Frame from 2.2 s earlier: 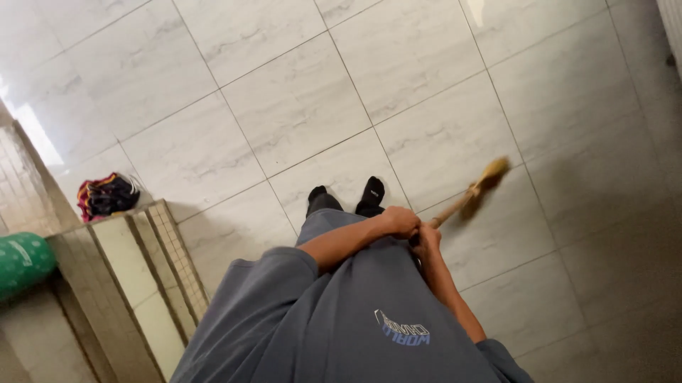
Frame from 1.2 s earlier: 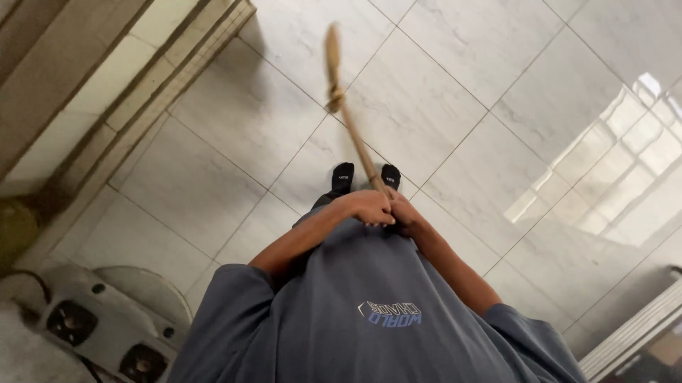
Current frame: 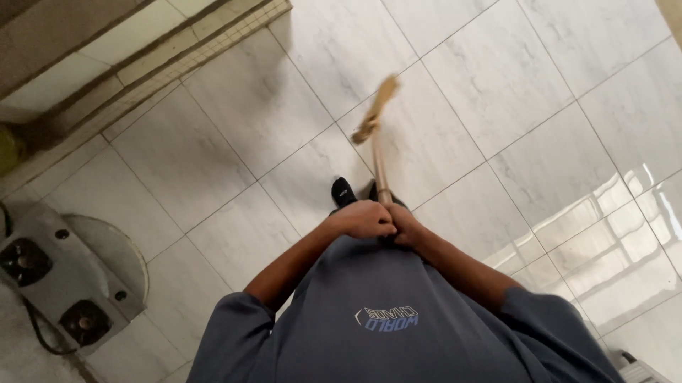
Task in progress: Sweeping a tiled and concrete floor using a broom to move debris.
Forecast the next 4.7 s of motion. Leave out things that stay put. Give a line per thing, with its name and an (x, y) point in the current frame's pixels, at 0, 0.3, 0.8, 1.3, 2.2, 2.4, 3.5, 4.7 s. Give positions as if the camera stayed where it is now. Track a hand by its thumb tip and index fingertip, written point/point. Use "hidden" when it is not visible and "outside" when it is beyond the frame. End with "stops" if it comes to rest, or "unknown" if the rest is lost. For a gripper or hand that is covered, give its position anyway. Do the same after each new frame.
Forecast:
straw broom with wooden handle: (375, 130) (286, 161) (410, 49) (316, 74) outside outside outside outside
left hand: (395, 229)/(384, 235) (375, 204)/(368, 209) (409, 133)/(402, 137) (350, 107)/(351, 120) (325, 30)/(325, 42) (343, 26)/(342, 40) (367, 54)/(362, 62) outside
right hand: (383, 195)/(385, 193) (366, 193)/(368, 191) (406, 130)/(408, 134) (369, 153)/(357, 137) (324, 42)/(331, 49) (346, 33)/(353, 43) (371, 58)/(374, 66) outside

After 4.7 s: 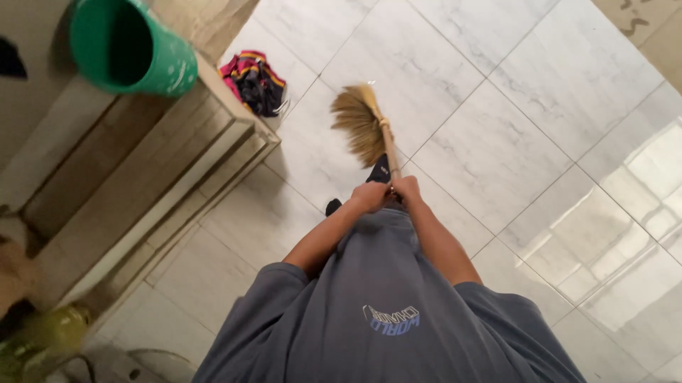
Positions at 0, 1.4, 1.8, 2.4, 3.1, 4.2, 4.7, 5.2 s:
straw broom with wooden handle: (383, 126) (475, 81) (483, 249) (450, 116) (526, 86) (597, 42) (521, 262) (518, 235)
left hand: (393, 197)/(388, 197) (408, 169)/(402, 169) (400, 227)/(393, 225) (428, 102)/(421, 100) (410, 132)/(405, 135) (508, 119)/(500, 116) (448, 214)/(441, 211) (503, 211)/(495, 204)
right hand: (386, 192)/(393, 191) (408, 164)/(409, 165) (399, 229)/(393, 237) (399, 128)/(395, 133) (409, 138)/(420, 144) (504, 124)/(506, 133) (448, 219)/(443, 226) (495, 202)/(481, 203)

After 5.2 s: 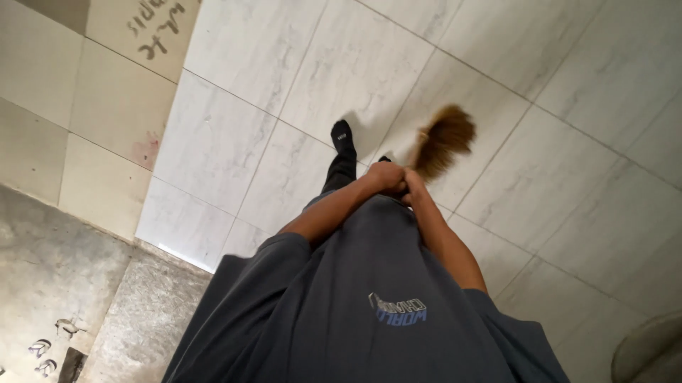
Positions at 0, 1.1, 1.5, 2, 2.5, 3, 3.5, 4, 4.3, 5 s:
straw broom with wooden handle: (428, 140) outside outside outside outside outside outside outside outside outside
left hand: (404, 181)/(399, 181) (469, 111)/(463, 111) (420, 47)/(411, 49) outside/(364, 5) outside outside outside outside outside outside
right hand: (397, 173)/(401, 177) (470, 89)/(474, 99) (418, 41)/(418, 51) (351, 9)/outside outside outside outside outside outside outside

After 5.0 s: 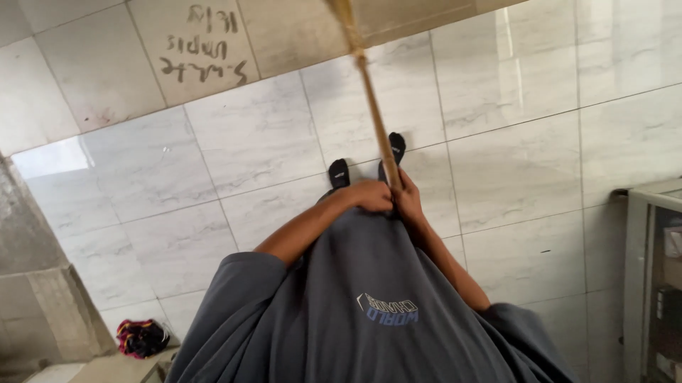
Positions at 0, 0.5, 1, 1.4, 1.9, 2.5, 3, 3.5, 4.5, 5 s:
straw broom with wooden handle: (364, 74) (492, 105) (308, 15) (242, 151) (237, 72) (215, 166) (248, 167) (93, 128) (105, 169) outside
left hand: (395, 208)/(384, 210) (463, 151)/(448, 158) (392, 115)/(385, 128) (358, 111)/(361, 126) (312, 58)/(319, 71) (280, 88)/(294, 93) (261, 108)/(272, 110) (192, 118)/(204, 118) (129, 137)/(143, 137) (63, 153)/(81, 154)
right hand: (391, 182)/(399, 166) (447, 167)/(448, 155) (374, 106)/(370, 79) (345, 119)/(334, 120) (312, 70)/(303, 60) (273, 102)/(262, 105) (269, 112)/(270, 111) (176, 120)/(159, 107) (153, 130)/(153, 128) (72, 150)/(71, 142)

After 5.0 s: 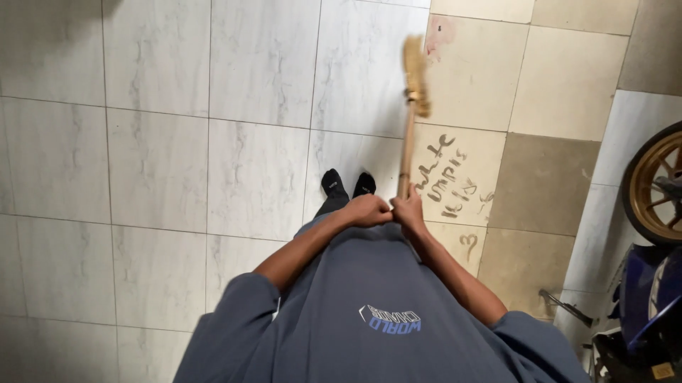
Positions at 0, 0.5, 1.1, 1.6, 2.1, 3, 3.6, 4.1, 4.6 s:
straw broom with wooden handle: (411, 104) (272, 152) (428, 1) (276, 1) (275, 13) outside outside (515, 139) outside
left hand: (393, 216)/(386, 220) (356, 182)/(349, 192) (410, 86)/(406, 94) (364, 73)/(356, 89) (336, 58)/(333, 69) outside (416, 8)/(403, 16) (437, 85)/(426, 86) outside
right hand: (394, 201)/(403, 186) (348, 180)/(344, 179) (412, 87)/(419, 80) (350, 66)/(344, 59) (332, 63)/(333, 63) outside (399, 43)/(409, 47) (437, 103)/(427, 114) (492, 27)/(485, 38)

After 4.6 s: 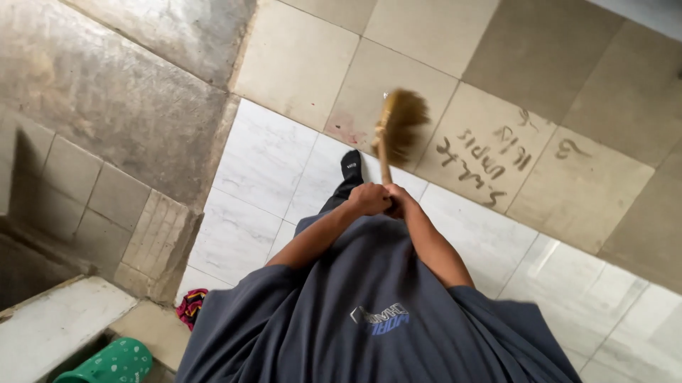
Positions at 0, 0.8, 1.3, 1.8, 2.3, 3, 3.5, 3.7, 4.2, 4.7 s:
straw broom with wooden handle: (385, 130) (472, 103) (312, 81) (170, 11) (272, 36) outside (274, 7) (338, 85) (353, 51) outside
left hand: (391, 200)/(385, 200) (414, 189)/(412, 189) (316, 125)/(314, 127) (246, 91)/(251, 91) (245, 98)/(251, 103) (88, 45)/(98, 56) (197, 94)/(203, 98) (251, 107)/(259, 111) (311, 65)/(309, 75) outside
right hand: (405, 181)/(408, 181) (420, 178)/(433, 178) (355, 129)/(368, 127) (265, 95)/(274, 85) (266, 105)/(287, 100) (109, 55)/(125, 48) (220, 90)/(249, 93) (282, 118)/(299, 128) (321, 69)/(325, 77) outside

